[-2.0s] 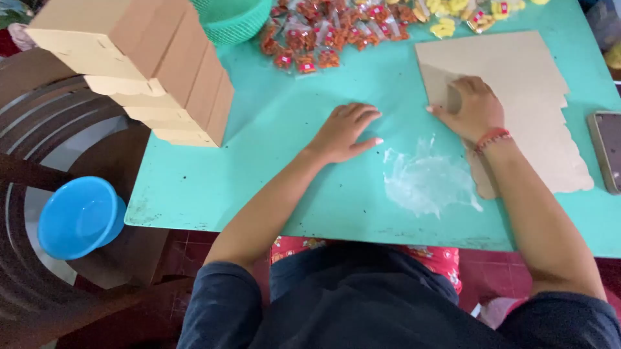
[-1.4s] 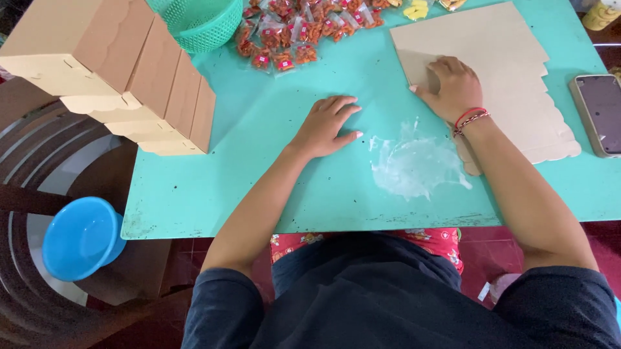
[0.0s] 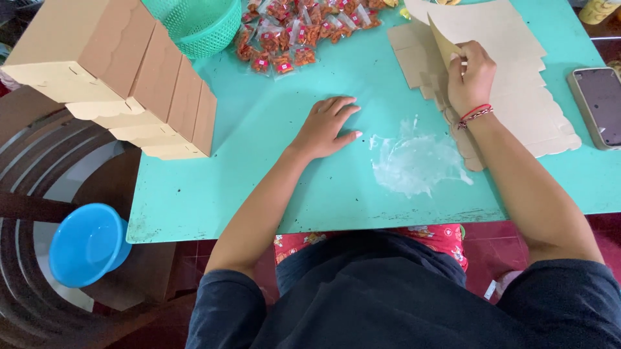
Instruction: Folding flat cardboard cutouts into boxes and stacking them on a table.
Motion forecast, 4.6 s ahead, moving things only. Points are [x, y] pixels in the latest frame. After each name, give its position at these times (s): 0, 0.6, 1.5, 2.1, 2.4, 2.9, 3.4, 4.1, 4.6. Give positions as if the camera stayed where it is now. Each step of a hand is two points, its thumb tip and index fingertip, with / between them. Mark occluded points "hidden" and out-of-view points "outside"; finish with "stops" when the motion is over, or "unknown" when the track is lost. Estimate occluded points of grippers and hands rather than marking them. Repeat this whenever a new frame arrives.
flat brown cardboard box cutout: [495, 81] [515, 77] [394, 82] [353, 103] [358, 99] [340, 97] [347, 100] [340, 98] [331, 97]
left hand: [358, 132]/[358, 109] [359, 132]/[359, 109] [351, 113]/[354, 81] [310, 87]/[310, 96] [316, 89]/[307, 91] [302, 85]/[288, 80] [307, 91]/[297, 88] [285, 78]/[285, 81] [274, 77]/[284, 72]
right hand: [459, 56]/[457, 60] [476, 44]/[470, 49] [382, 58]/[382, 60] [347, 134]/[339, 107] [365, 122]/[364, 96] [353, 177]/[335, 136] [348, 188]/[329, 148] [348, 187]/[326, 146] [344, 180]/[328, 152]

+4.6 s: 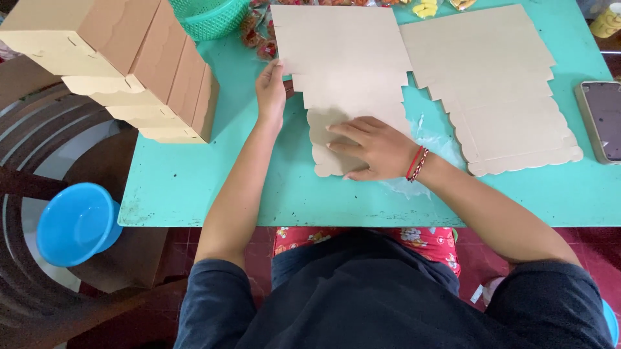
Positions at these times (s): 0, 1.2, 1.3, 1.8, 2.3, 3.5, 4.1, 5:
flat brown cardboard box cutout: [349, 87] [360, 55] [357, 58] [358, 49] [355, 54] [367, 54] [363, 48] [343, 46]
left hand: [281, 65]/[292, 60] [375, 130]/[373, 117] [358, 134]/[361, 135] [361, 109]/[361, 88] [371, 109]/[365, 127] [362, 103]/[364, 133] [356, 96]/[369, 98] [343, 87]/[351, 84]
right hand: [346, 176]/[332, 146] [370, 129]/[368, 124] [367, 126]/[368, 123] [368, 114]/[362, 112] [364, 115]/[367, 118] [362, 110]/[356, 118] [378, 89]/[374, 110] [406, 71]/[407, 83]

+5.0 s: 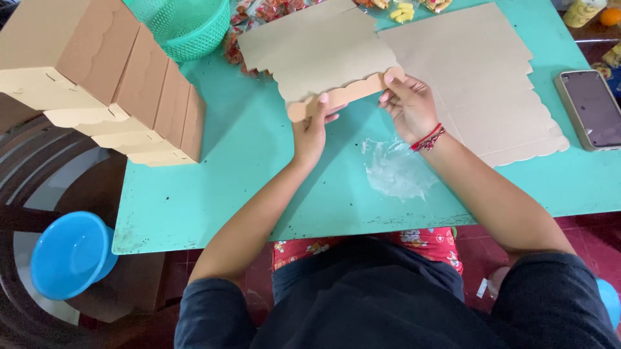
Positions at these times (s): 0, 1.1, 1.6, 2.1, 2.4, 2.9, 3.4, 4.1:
flat brown cardboard box cutout: [322, 56] [295, 36] [340, 54] [340, 51] [343, 47] [352, 42] [347, 41] [343, 51]
left hand: [326, 96]/[334, 92] [259, 74]/[275, 83] [340, 100]/[346, 106] [335, 95]/[343, 100] [336, 96]/[340, 101] [330, 93]/[336, 99] [321, 90]/[326, 95] [342, 104]/[354, 115]
right hand: [387, 76]/[388, 86] [426, 56]/[435, 60] [355, 107]/[345, 122] [373, 87]/[370, 98] [381, 78]/[375, 92] [397, 65]/[397, 83] [417, 55]/[414, 76] [365, 96]/[359, 113]

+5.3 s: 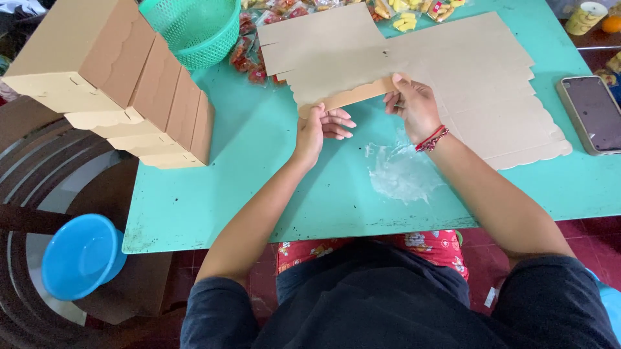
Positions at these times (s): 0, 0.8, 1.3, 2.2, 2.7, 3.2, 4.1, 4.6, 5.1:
flat brown cardboard box cutout: [335, 60] [335, 71] [337, 76] [321, 87] [323, 92] [342, 93] [330, 85] [312, 108] [339, 71]
left hand: [321, 105]/[347, 118] [320, 104]/[340, 127] [341, 104]/[316, 93] [316, 94]/[316, 94] [315, 122]/[329, 151] [343, 119]/[350, 135] [337, 116]/[346, 107] [349, 116]/[354, 137] [321, 109]/[320, 100]
right hand: [396, 74]/[387, 97] [386, 89]/[385, 92] [396, 77]/[401, 106] [374, 99]/[375, 89] [351, 136]/[334, 137] [354, 127]/[353, 126] [384, 91]/[387, 98] [356, 125]/[356, 125] [384, 90]/[384, 94]

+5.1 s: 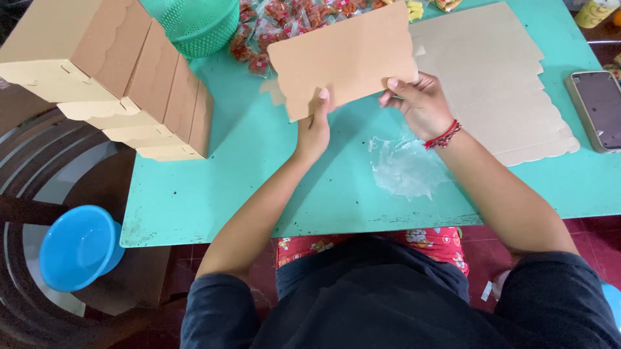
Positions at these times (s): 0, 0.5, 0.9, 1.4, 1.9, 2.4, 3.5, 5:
flat brown cardboard box cutout: [343, 61] [352, 55] [377, 70] [361, 59] [324, 95] [332, 76] [377, 49] [380, 58]
left hand: [324, 100]/[322, 90] [314, 90]/[345, 99] [346, 115]/[348, 130] [326, 103]/[357, 115] [359, 119]/[353, 104] [337, 97]/[347, 91] [334, 102]/[335, 121] [351, 108]/[359, 115]
right hand: [389, 82]/[389, 85] [396, 76]/[396, 79] [368, 104]/[366, 108] [414, 57]/[409, 92] [360, 116]/[362, 123] [375, 98]/[374, 110] [424, 58]/[420, 65] [395, 78]/[399, 92]

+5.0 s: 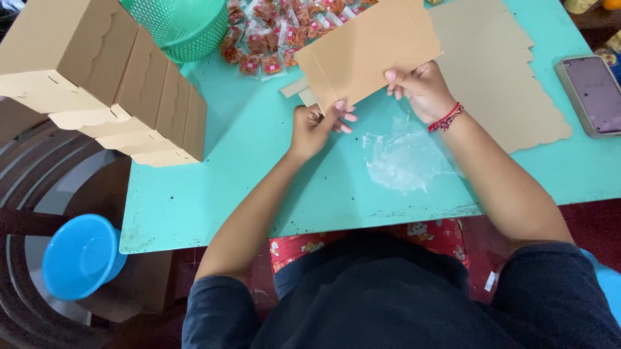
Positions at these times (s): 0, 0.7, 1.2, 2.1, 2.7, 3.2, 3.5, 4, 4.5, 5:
flat brown cardboard box cutout: [369, 53] [360, 50] [362, 54] [370, 80] [354, 80] [350, 80] [346, 79] [349, 104] [336, 127] [351, 149]
left hand: [342, 105]/[351, 111] [336, 105]/[346, 109] [337, 113]/[345, 110] [336, 139]/[327, 138] [298, 98]/[314, 87] [320, 97]/[327, 89] [318, 90]/[290, 114] [304, 84]/[286, 106] [284, 84]/[283, 98] [269, 75]/[283, 78]
right hand: [386, 73]/[390, 87] [406, 49]/[415, 63] [433, 34]/[427, 55] [435, 44]/[451, 30] [412, 68]/[414, 60] [413, 66]/[415, 65] [406, 68]/[424, 80] [397, 81]/[386, 71] [437, 134]/[370, 104] [388, 145]/[354, 120]

